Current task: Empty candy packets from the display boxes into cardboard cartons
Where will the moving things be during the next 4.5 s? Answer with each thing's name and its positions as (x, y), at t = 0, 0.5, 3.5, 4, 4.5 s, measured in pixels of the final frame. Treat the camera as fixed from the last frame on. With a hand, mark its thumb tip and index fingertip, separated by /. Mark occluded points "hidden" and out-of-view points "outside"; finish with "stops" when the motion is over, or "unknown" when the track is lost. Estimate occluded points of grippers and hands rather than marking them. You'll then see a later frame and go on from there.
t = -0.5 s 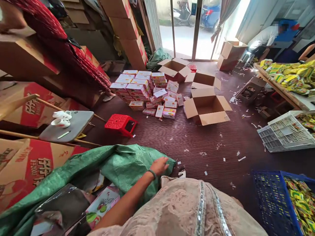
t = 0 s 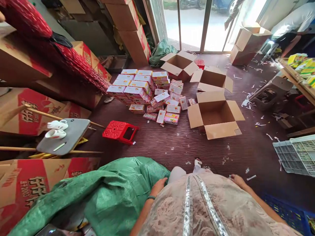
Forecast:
green woven sack: (103, 200) (105, 172) (138, 122) stops
peach-orange candy display box: (184, 103) (184, 103) (185, 103) (159, 106) (147, 95)
left hand: (164, 184)/(166, 178) (152, 145)/(150, 144) (156, 100)/(154, 97) (145, 109)/(146, 113) (149, 98)/(150, 101)
right hand: (225, 168)/(226, 167) (192, 126)/(193, 125) (182, 100)/(186, 98) (159, 99)/(163, 98) (151, 91)/(152, 90)

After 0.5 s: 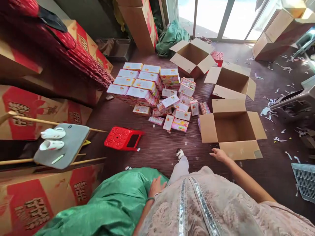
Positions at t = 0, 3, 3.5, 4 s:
green woven sack: (111, 206) (146, 137) stops
peach-orange candy display box: (194, 108) (196, 109) (168, 113) (156, 100)
left hand: (165, 182)/(161, 176) (165, 106)/(162, 101) (154, 118)/(154, 122) (158, 105)/(159, 107)
right hand: (212, 154)/(212, 151) (194, 106)/(199, 103) (170, 107)/(174, 104) (160, 96)/(161, 95)

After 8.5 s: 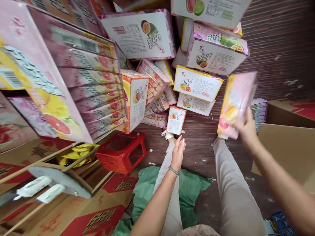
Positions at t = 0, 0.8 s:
purple candy display box: (259, 111) (248, 114)
left hand: (183, 140)/(182, 136) (162, 128)/(152, 129)
right hand: (228, 119)/(241, 102) (228, 110)/(251, 103)

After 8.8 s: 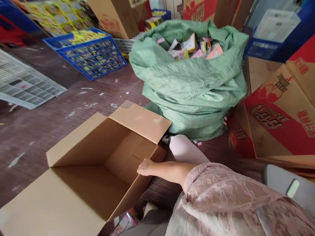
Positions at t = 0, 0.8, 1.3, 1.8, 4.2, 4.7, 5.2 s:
open brown cardboard carton: (101, 170) (119, 169) (130, 168) stops
pink and yellow grapefruit candy display box: hidden hidden (92, 223) (74, 202) (105, 187) (110, 178) (77, 175)

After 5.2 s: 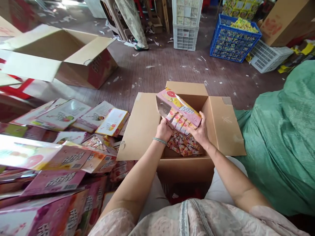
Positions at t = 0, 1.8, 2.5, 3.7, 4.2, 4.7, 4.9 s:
pink and yellow grapefruit candy display box: (178, 111) (185, 116) (181, 111) (185, 130) (187, 127) (189, 124) (179, 119)
left hand: (161, 115)/(166, 114) (155, 109)/(165, 106) (175, 115)/(172, 116) unknown
right hand: (184, 128)/(199, 110) (212, 114)/(204, 105) (191, 123)/(200, 116) (194, 115)/(188, 121) unknown

